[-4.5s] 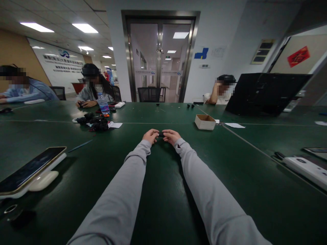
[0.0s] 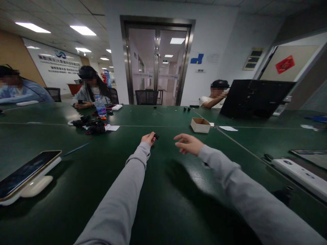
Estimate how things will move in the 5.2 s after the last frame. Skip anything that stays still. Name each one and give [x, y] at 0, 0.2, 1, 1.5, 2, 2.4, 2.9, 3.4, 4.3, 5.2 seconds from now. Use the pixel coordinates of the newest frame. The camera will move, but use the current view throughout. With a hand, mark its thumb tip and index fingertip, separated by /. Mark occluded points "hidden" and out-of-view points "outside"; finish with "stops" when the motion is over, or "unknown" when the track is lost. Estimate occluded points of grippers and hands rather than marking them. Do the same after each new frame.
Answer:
left hand: [155, 132]/[154, 135] [152, 131]/[152, 134] [152, 134]/[151, 133] [153, 133]/[150, 136] [152, 133]/[149, 138] [151, 133]/[149, 139] [152, 134]/[150, 138] [151, 134]/[150, 134] [151, 134]/[150, 133] [151, 135]/[153, 134]
right hand: [173, 144]/[174, 140] [156, 136]/[158, 134] stops

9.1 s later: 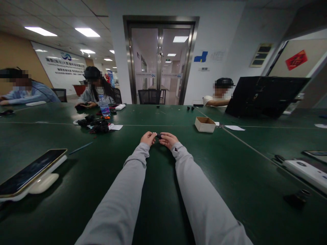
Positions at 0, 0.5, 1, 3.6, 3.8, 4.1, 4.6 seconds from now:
small black connector with metal ring: [300, 197] [300, 197] [300, 197] [182, 148] [172, 144] [159, 139] [157, 138]
small black connector with metal ring: [158, 136] [158, 136] [158, 136] [25, 209] stops
right hand: [161, 137]/[161, 134] [161, 136]/[162, 134] [161, 136]/[161, 134] [180, 153]/[180, 148] [169, 147]/[169, 144] [156, 143]/[157, 139] [157, 138]/[157, 136]

